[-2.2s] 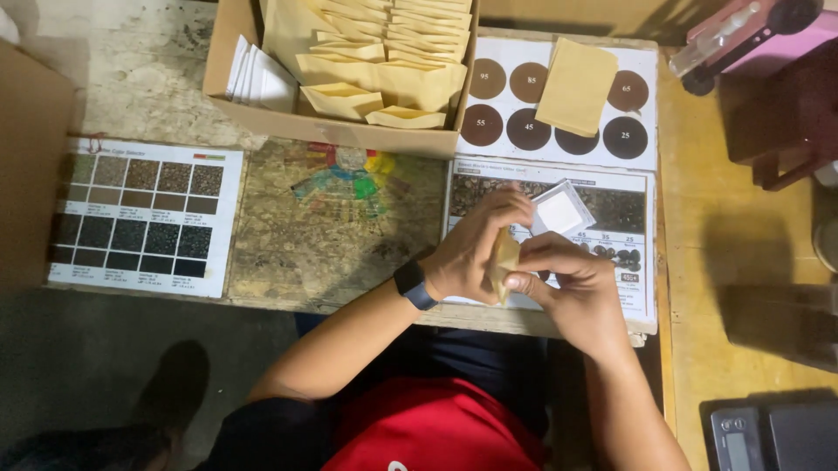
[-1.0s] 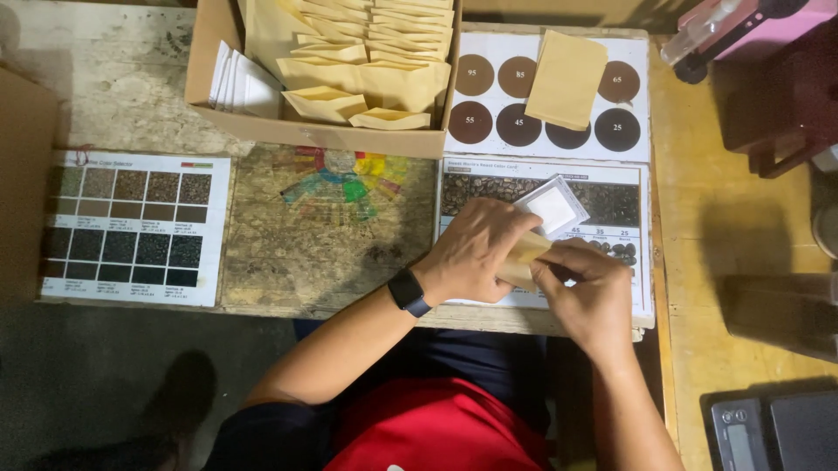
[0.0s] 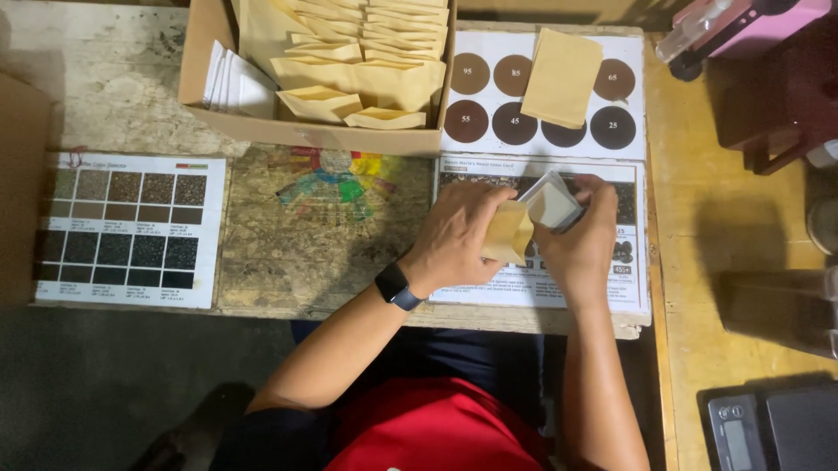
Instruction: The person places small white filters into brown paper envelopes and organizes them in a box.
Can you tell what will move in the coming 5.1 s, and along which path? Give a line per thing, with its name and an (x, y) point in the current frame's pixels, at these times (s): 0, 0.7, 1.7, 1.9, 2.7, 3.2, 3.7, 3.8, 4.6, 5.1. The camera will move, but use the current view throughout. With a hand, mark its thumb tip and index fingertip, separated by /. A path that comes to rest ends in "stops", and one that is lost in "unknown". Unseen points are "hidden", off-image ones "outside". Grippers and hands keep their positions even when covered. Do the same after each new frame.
brown paper envelope: (505, 233) (507, 231) (516, 251) (517, 253) (517, 250) (521, 250) (523, 246) (531, 231) (527, 213) (525, 219)
small white filter: (551, 203) (586, 251) (557, 279) (554, 281) (560, 264) (557, 249) (550, 245) (564, 245) (575, 245) hidden
left hand: (498, 251)/(520, 195) (493, 252)/(520, 194) (492, 270)/(532, 213) (492, 270)/(535, 213) (494, 270)/(538, 209) (497, 272)/(540, 210) (517, 271)/(547, 199) (541, 273)/(534, 179) (518, 227)/(506, 165) (524, 249)/(518, 196)
right hand: (540, 225)/(584, 179) (575, 259)/(584, 243) (555, 245)/(556, 238) (548, 248)/(550, 241) (550, 245)/(577, 222) (541, 258)/(555, 247) (547, 254)/(539, 246) (563, 248)/(555, 237) (565, 256)/(571, 236) (552, 264)/(558, 247)

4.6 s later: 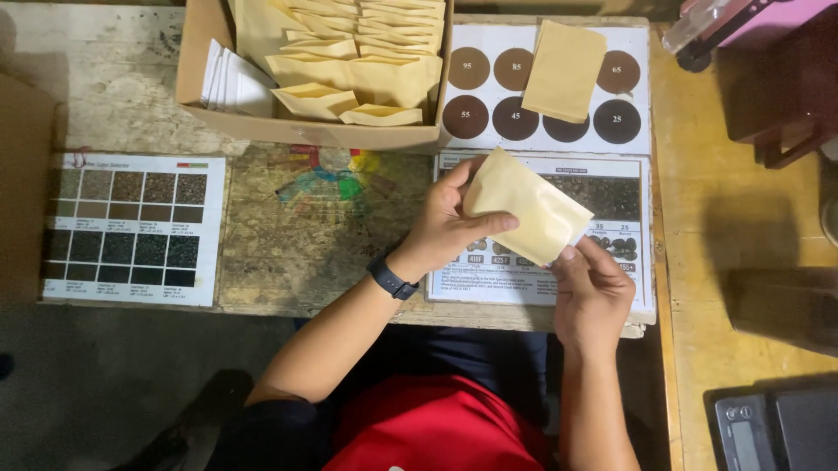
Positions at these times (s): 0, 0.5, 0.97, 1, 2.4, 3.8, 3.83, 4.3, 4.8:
brown paper envelope: (526, 207) (525, 213) (527, 208) (528, 210) (538, 215) (254, 14) (256, 15) (254, 24) (252, 34)
left hand: (516, 221)/(504, 158) (522, 244)/(517, 190) (514, 222)/(502, 159) (515, 223)/(503, 159) (520, 233)/(513, 211) (251, 38)/(209, 13) (254, 37)/(204, 24) unknown
right hand: (566, 250)/(573, 230) (553, 258)/(559, 241) (531, 255)/(535, 241) (529, 255)/(536, 239) (557, 249)/(567, 231) (558, 265)/(560, 252) stops

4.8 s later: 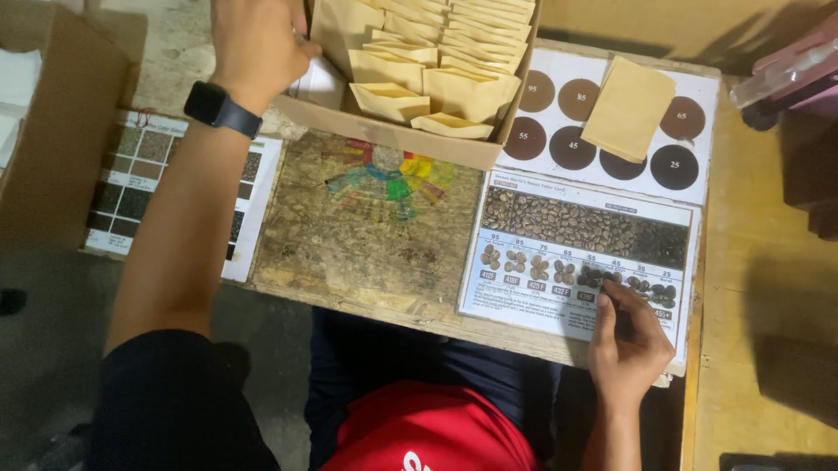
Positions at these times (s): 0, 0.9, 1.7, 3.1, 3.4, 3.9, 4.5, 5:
small white filter: hidden (275, 30) (600, 278) (605, 255) stops
brown paper envelope: (628, 109) (628, 109) (628, 109) (628, 109) (634, 105) (635, 106) (540, 289) (561, 275)
left hand: (316, 46)/(299, 49) (245, 9)/outside (584, 266)/(593, 255) (563, 230)/(562, 200) (560, 231)/(560, 201) (559, 229)/(561, 200) (562, 306)/(581, 261) (548, 283)/(590, 227)
right hand: (605, 298)/(609, 286) (607, 299)/(608, 287) (609, 292)/(613, 284) (643, 155)/(643, 140) (632, 143)/(630, 147) (654, 142)/(648, 150) (547, 299)/(550, 300) (584, 286)/(592, 282)

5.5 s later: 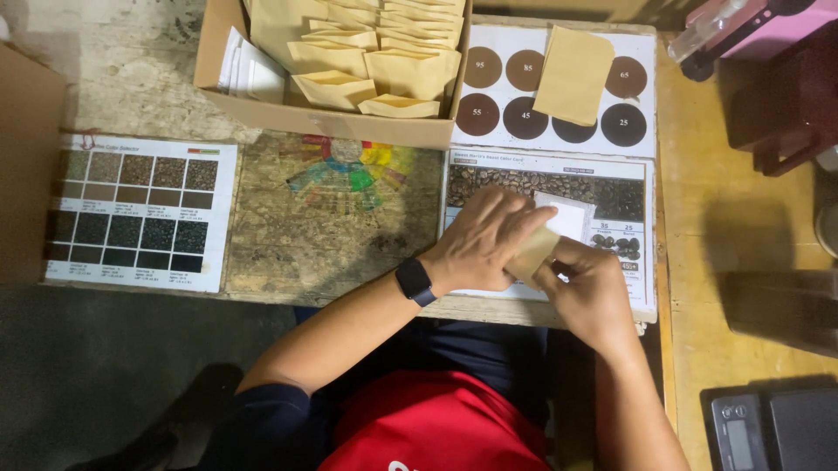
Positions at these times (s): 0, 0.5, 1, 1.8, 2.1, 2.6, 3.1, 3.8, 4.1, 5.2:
small white filter: (564, 217) (564, 217) (568, 217) (627, 222) (594, 228) (581, 263) (574, 266) (578, 249) (567, 253) (562, 238)
brown paper envelope: (532, 253) (532, 252) (526, 236) (525, 231) (524, 230) (530, 245) (528, 248) (528, 248) (528, 249) (524, 239)
left hand: (504, 253)/(552, 211) (522, 262)/(555, 213) (526, 259)/(540, 199) (523, 257)/(534, 193) (526, 256)/(537, 191) (514, 262)/(549, 203) (509, 255)/(545, 205) (510, 265)/(555, 211) (502, 263)/(549, 217) (508, 258)/(548, 204)
right hand: (535, 259)/(528, 265) (557, 252)/(539, 271) (563, 229)/(562, 194) (650, 226)/(663, 229) (604, 242)/(626, 258) (567, 249)/(574, 235) (555, 246)/(564, 240) (551, 245)/(581, 217) (548, 257)/(562, 220) (546, 239)/(561, 230)

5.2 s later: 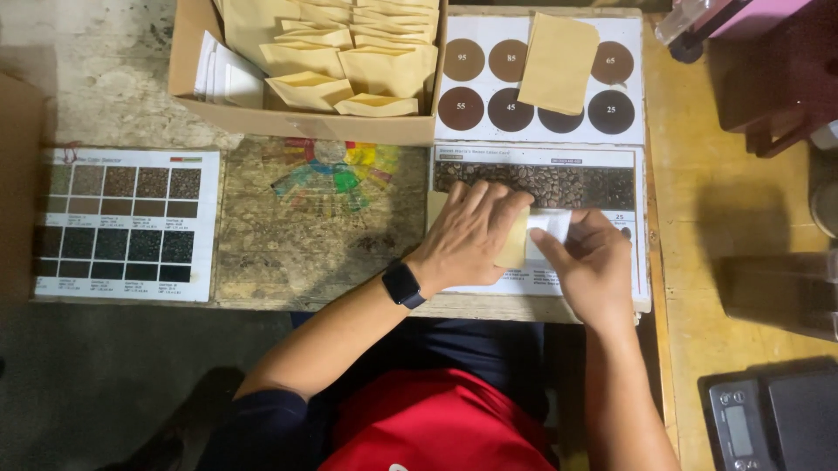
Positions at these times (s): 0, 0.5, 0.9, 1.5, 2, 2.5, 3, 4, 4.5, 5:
brown paper envelope: (504, 235) (509, 235) (509, 234) (527, 248) (528, 235) (537, 232) (536, 216) (554, 199) stops
left hand: (494, 253)/(530, 198) (498, 253)/(538, 193) (487, 249)/(532, 190) (504, 261)/(549, 208) (518, 255)/(529, 191) (519, 237)/(517, 227) (516, 227)/(513, 226) (225, 21)/(243, 24) unknown
right hand: (530, 234)/(544, 224) (527, 239)/(534, 230) (536, 242)/(544, 227) (523, 238)/(528, 239) (537, 243)/(539, 229) (539, 233)/(542, 223) (506, 245)/(516, 241) (540, 222)/(546, 209) stops

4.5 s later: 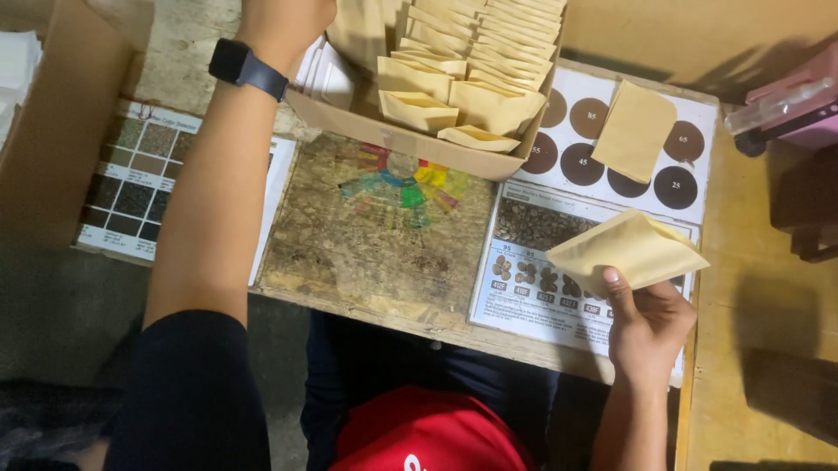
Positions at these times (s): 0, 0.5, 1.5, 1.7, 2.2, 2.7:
brown paper envelope: (627, 253) (629, 254) (625, 258) (622, 257) (618, 237) (458, 11)
stack of white filters: (325, 73) (325, 73) (352, 87) (357, 90) (351, 98) (351, 98)
right hand: (609, 272)/(616, 257) (612, 275)/(618, 261) (609, 279)/(613, 270) (608, 278)/(611, 277) (605, 260)/(607, 247) (438, 23)/(483, 82)

